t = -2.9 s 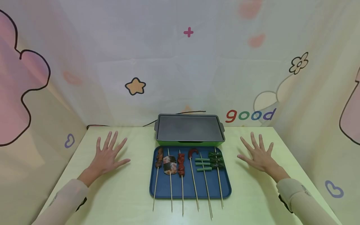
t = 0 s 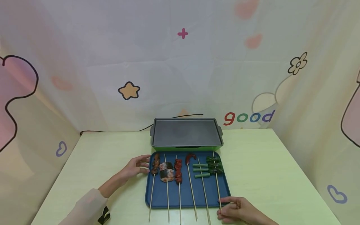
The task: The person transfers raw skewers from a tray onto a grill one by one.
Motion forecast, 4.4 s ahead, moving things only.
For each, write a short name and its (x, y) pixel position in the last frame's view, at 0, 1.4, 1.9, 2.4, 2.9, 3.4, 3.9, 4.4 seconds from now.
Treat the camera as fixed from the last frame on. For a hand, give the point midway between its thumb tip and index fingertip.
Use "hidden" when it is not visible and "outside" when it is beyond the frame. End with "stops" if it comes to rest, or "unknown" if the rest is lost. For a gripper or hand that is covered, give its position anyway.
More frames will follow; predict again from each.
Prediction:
dark green pepper skewer: (215, 166) (227, 162) (233, 151) (227, 133) (211, 133) stops
right hand: (219, 201) (232, 195) (235, 178) (229, 164) (219, 159) (218, 158) (218, 165) (215, 187)

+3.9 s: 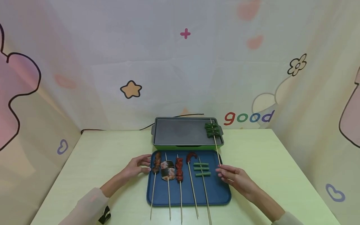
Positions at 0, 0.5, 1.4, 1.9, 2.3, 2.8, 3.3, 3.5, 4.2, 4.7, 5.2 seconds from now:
green bean skewer: (201, 169) (201, 169) (202, 169) (202, 166) (199, 160) (194, 140) (197, 133) stops
right hand: (219, 164) (216, 186) (209, 206) (213, 205) (212, 201) (207, 177) (203, 158) (203, 158) (205, 162) (207, 180) (204, 197)

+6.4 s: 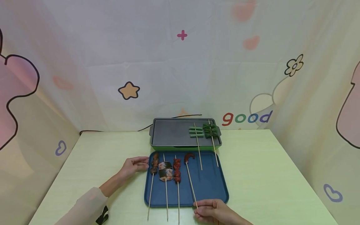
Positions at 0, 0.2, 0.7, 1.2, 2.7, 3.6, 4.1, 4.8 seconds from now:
curved red octopus tentacle skewer: (188, 158) (188, 158) (186, 157) (184, 156) (187, 119) (188, 123) stops
right hand: (196, 202) (197, 202) (199, 202) (200, 204) (189, 151) (191, 151) (193, 159) (223, 166)

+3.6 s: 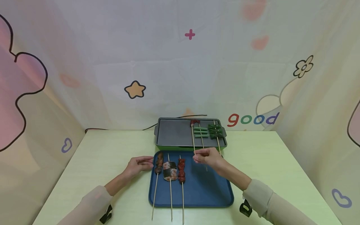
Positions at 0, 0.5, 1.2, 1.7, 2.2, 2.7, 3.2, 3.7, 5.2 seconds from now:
brown meat skewer: (159, 164) (159, 164) (159, 164) (159, 164) (159, 164) (159, 164) (159, 164) (160, 163) (144, 139)
left hand: (156, 158) (157, 158) (157, 158) (157, 158) (155, 169) (153, 186) (156, 197) (159, 197) (152, 174)
right hand: (196, 152) (199, 160) (229, 168) stops

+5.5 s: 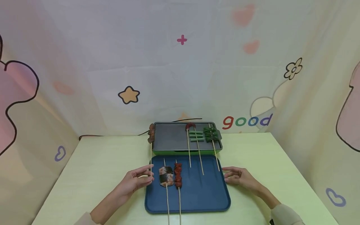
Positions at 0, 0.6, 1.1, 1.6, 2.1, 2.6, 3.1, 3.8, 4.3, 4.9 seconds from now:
seaweed-wrapped pink meat skewer: (167, 176) (167, 176) (167, 176) (167, 176) (167, 176) (164, 175) (165, 175) (170, 163) (173, 144) (169, 137)
left hand: (157, 167) (160, 160) (158, 169) (159, 203) (167, 206) (166, 205) (167, 204) (169, 197) (172, 174) (171, 156)

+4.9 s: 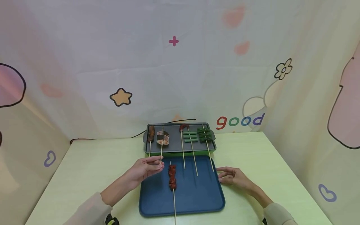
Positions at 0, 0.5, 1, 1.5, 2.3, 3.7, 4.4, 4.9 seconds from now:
red meat chunk skewer: (172, 178) (172, 178) (172, 178) (172, 178) (172, 178) (176, 172) (176, 145) (167, 134)
left hand: (165, 158) (165, 158) (164, 163) (165, 178) unknown

